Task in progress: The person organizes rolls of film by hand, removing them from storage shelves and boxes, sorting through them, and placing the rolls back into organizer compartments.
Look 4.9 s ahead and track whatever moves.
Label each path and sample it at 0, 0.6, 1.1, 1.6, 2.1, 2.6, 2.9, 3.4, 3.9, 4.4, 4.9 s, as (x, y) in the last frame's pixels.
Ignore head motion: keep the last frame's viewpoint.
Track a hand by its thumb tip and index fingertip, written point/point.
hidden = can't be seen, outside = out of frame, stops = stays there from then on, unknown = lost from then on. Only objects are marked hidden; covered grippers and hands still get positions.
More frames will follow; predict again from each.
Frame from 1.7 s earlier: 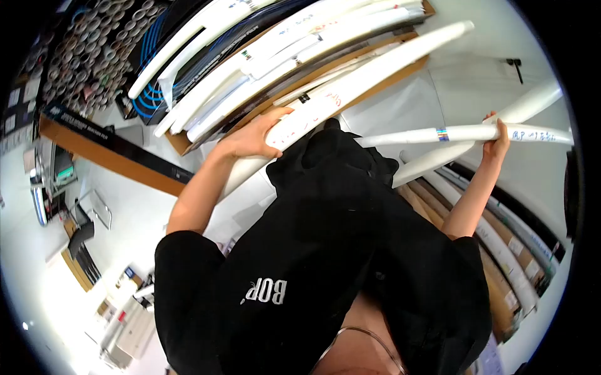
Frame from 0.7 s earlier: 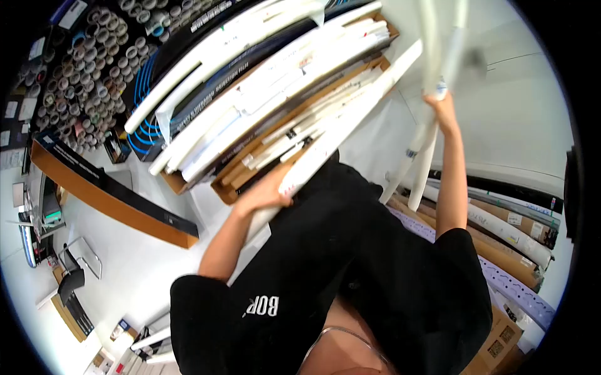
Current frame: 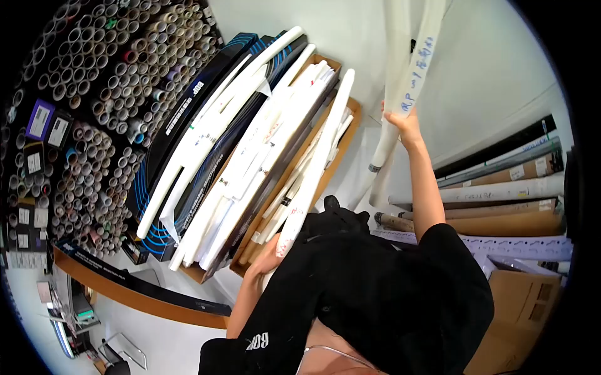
long white film roll with red writing: (295, 220) (291, 223) (289, 227) (287, 232) (285, 232) stops
white film roll with blue writing and holographic band: (396, 124) (415, 151) (413, 150) (402, 153) (400, 159) stops
short white film roll with red writing: (391, 117) (418, 139) (415, 138) (405, 141) (403, 148) stops
left hand: (294, 255)/(290, 234) (285, 261)/(284, 238) (286, 262)/(284, 240) (281, 269)/(281, 245) stops
right hand: (386, 114)/(387, 102) (418, 140)/(419, 126) (415, 138)/(418, 128) (401, 140)/(406, 131) (400, 145)/(405, 138) stops

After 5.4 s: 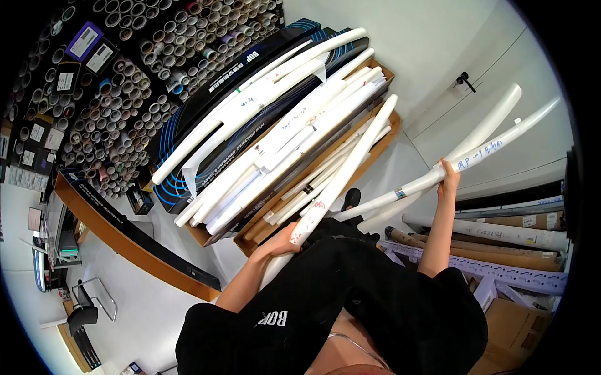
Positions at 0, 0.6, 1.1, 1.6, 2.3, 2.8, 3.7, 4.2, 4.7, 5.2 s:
long white film roll with red writing: (316, 212) (316, 214) (316, 212) (317, 213) (301, 218) (315, 181) (300, 214) (304, 204) (306, 208) (306, 213)
white film roll with blue writing and holographic band: (439, 173) (439, 172) (440, 173) (441, 176) (446, 181) (448, 183) (437, 151) (435, 150) (451, 153) (442, 145)
short white film roll with red writing: (443, 165) (443, 164) (444, 165) (446, 168) (452, 171) (454, 172) (433, 135) (432, 136) (451, 140) (445, 134)
left hand: (299, 250)/(305, 227) (298, 250)/(304, 228) (300, 251)/(304, 227) (300, 250)/(305, 227) (289, 242)/(291, 225) (308, 199)/(309, 183) (289, 242)/(291, 222) (286, 239)/(292, 219) (288, 241)/(294, 220) (285, 246)/(292, 227)
right hand: (443, 160)/(447, 156) (443, 160)/(447, 156) (444, 161)/(449, 157) (445, 163)/(450, 159) (448, 170)/(452, 166) (450, 171)/(454, 168) (440, 134)/(440, 122) (437, 138)/(439, 123) (452, 140)/(454, 129) (444, 129)/(449, 123)

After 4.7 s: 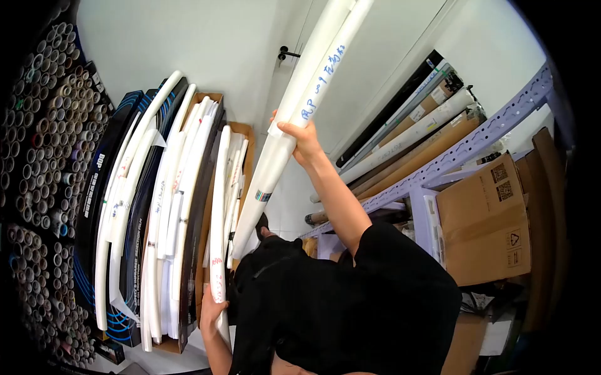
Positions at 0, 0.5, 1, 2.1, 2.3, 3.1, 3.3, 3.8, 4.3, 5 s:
long white film roll with red writing: (218, 267) (222, 271) (226, 293) (233, 313) (226, 304) (222, 272) (220, 275) (238, 296) (248, 265) (270, 236)
white film roll with blue writing and holographic band: (289, 135) (278, 134) (258, 160) hidden hidden hidden hidden hidden hidden hidden
short white film roll with red writing: (280, 125) (275, 125) (269, 168) (262, 185) (268, 162) (293, 106) (286, 128) (255, 186) (209, 225) (209, 225)
left hand: (227, 303)/(217, 284) (230, 309)/(222, 290) (238, 324)/(226, 309) (242, 348)/(231, 330) (234, 338)/(224, 320) (231, 319)/(220, 308) (232, 318)/(220, 307) (247, 331)/(237, 312) (249, 297)/(242, 282) (225, 247)/(219, 245)
right hand: (280, 124)/(279, 111) (270, 120)/(273, 109) (247, 151)/(260, 145) (250, 162)/(252, 163) (268, 130)/(265, 134) (343, 80)/(310, 71) (318, 100)/(290, 98) (248, 155)/(246, 163) (256, 215)/(262, 216) (272, 222)/(272, 226)

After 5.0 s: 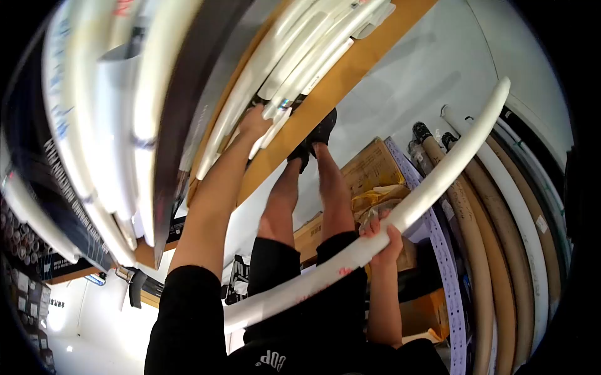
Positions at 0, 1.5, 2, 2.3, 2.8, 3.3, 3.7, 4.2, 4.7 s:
long white film roll with red writing: (362, 251) (362, 229) (359, 228) (354, 230) (357, 228) (360, 223) (361, 220) stops
white film roll with black tape band: hidden (290, 65) (292, 74) (293, 88) (280, 80) (282, 76) stops
left hand: (271, 121)/(262, 107) (294, 83)/(281, 66) (288, 84)/(284, 71) (296, 86)/(294, 77) (290, 71)/(288, 74) (295, 75)/(282, 70) (287, 78)/(271, 69) (307, 80)/(301, 66) (300, 83)/(295, 72)
right hand: (390, 225)/(384, 214) (385, 207)/(381, 201) (383, 204)/(378, 197) (383, 206)/(377, 200) (386, 203)/(381, 198) (388, 200)/(383, 195) (391, 198)/(386, 192) (392, 193)/(387, 190) (393, 198)/(387, 192)

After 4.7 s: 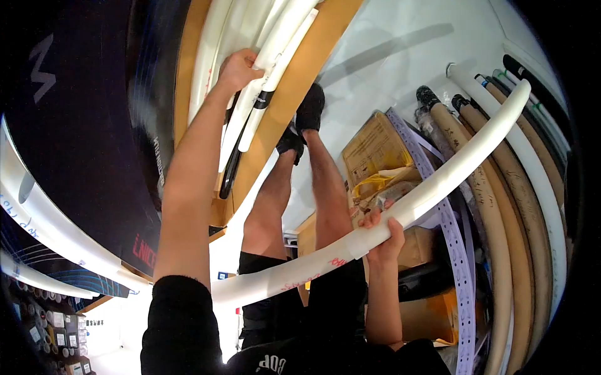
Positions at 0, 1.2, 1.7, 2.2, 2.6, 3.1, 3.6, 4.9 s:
long white film roll with red writing: (357, 244) (356, 243) (353, 240) (350, 230) (342, 231) (336, 233) (339, 229) (352, 234)
left hand: (262, 72)/(255, 60) (252, 57)/(220, 45) (271, 66)/(252, 48) (247, 10)/(242, 12) (242, 5)/outside (290, 21)/outside (279, 15)/(276, 3) (223, 44)/(206, 33)
right hand: (393, 219)/(387, 206) (391, 215)/(388, 203) (390, 208)/(387, 194) (379, 202)/(376, 189) (373, 201)/(371, 191) (368, 205)/(367, 193) (370, 200)/(370, 189) (387, 205)/(385, 194)

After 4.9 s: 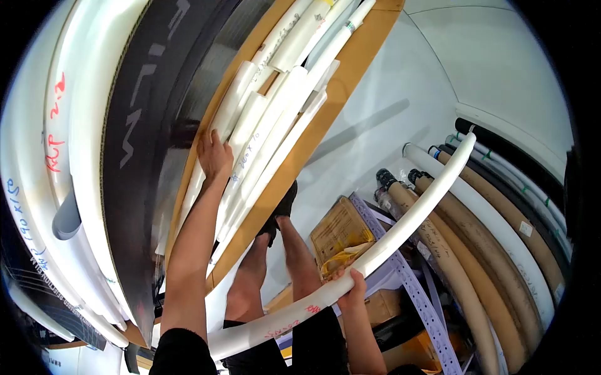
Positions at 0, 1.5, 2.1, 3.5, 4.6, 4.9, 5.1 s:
long white film roll with red writing: (327, 294) (321, 291) (302, 370) outside outside outside outside
left hand: (228, 139)/(216, 127) (208, 211)/(195, 200) (221, 331)/(218, 313) outside outside outside outside
right hand: (352, 270)/(349, 263) (346, 261)/(344, 257) (332, 355)/(327, 339) unknown

